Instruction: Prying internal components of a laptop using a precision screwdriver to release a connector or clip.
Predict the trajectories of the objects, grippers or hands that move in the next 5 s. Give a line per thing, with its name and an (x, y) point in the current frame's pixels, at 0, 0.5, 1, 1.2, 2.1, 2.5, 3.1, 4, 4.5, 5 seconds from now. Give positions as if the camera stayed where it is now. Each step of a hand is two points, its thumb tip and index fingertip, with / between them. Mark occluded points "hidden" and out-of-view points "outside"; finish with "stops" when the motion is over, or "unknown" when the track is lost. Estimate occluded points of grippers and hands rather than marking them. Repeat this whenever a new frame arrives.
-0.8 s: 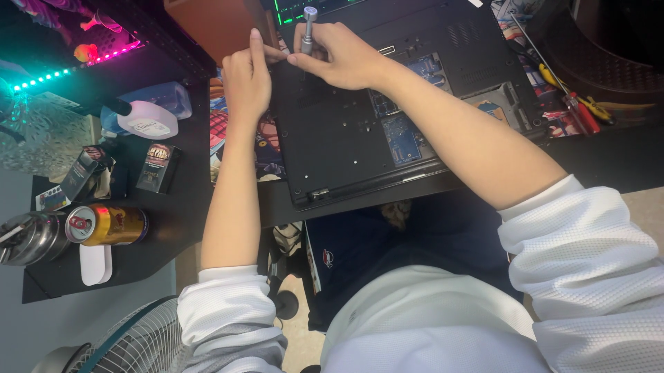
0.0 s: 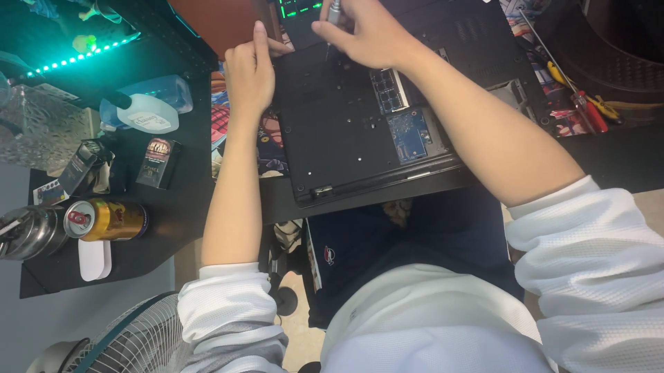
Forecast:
silver precision screwdriver: (334, 13) (328, 21) (325, 26) (324, 26) (324, 28) (324, 28) (323, 30) (334, 20) (343, 6) (316, 36)
right hand: (316, 23)/(328, 33) (306, 36)/(319, 44) (302, 45)/(316, 50) (303, 45)/(316, 50) (302, 46)/(316, 51) (302, 45)/(317, 52) (302, 47)/(316, 52) (313, 44)/(325, 47) (320, 31)/(330, 37) (297, 55)/(310, 58)

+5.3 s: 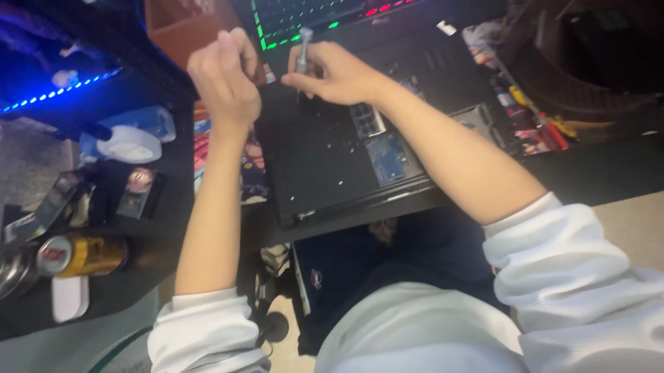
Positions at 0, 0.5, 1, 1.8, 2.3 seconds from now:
left hand: (224, 40)/(249, 77) (255, 53)/(252, 89) (260, 59)/(251, 97) stops

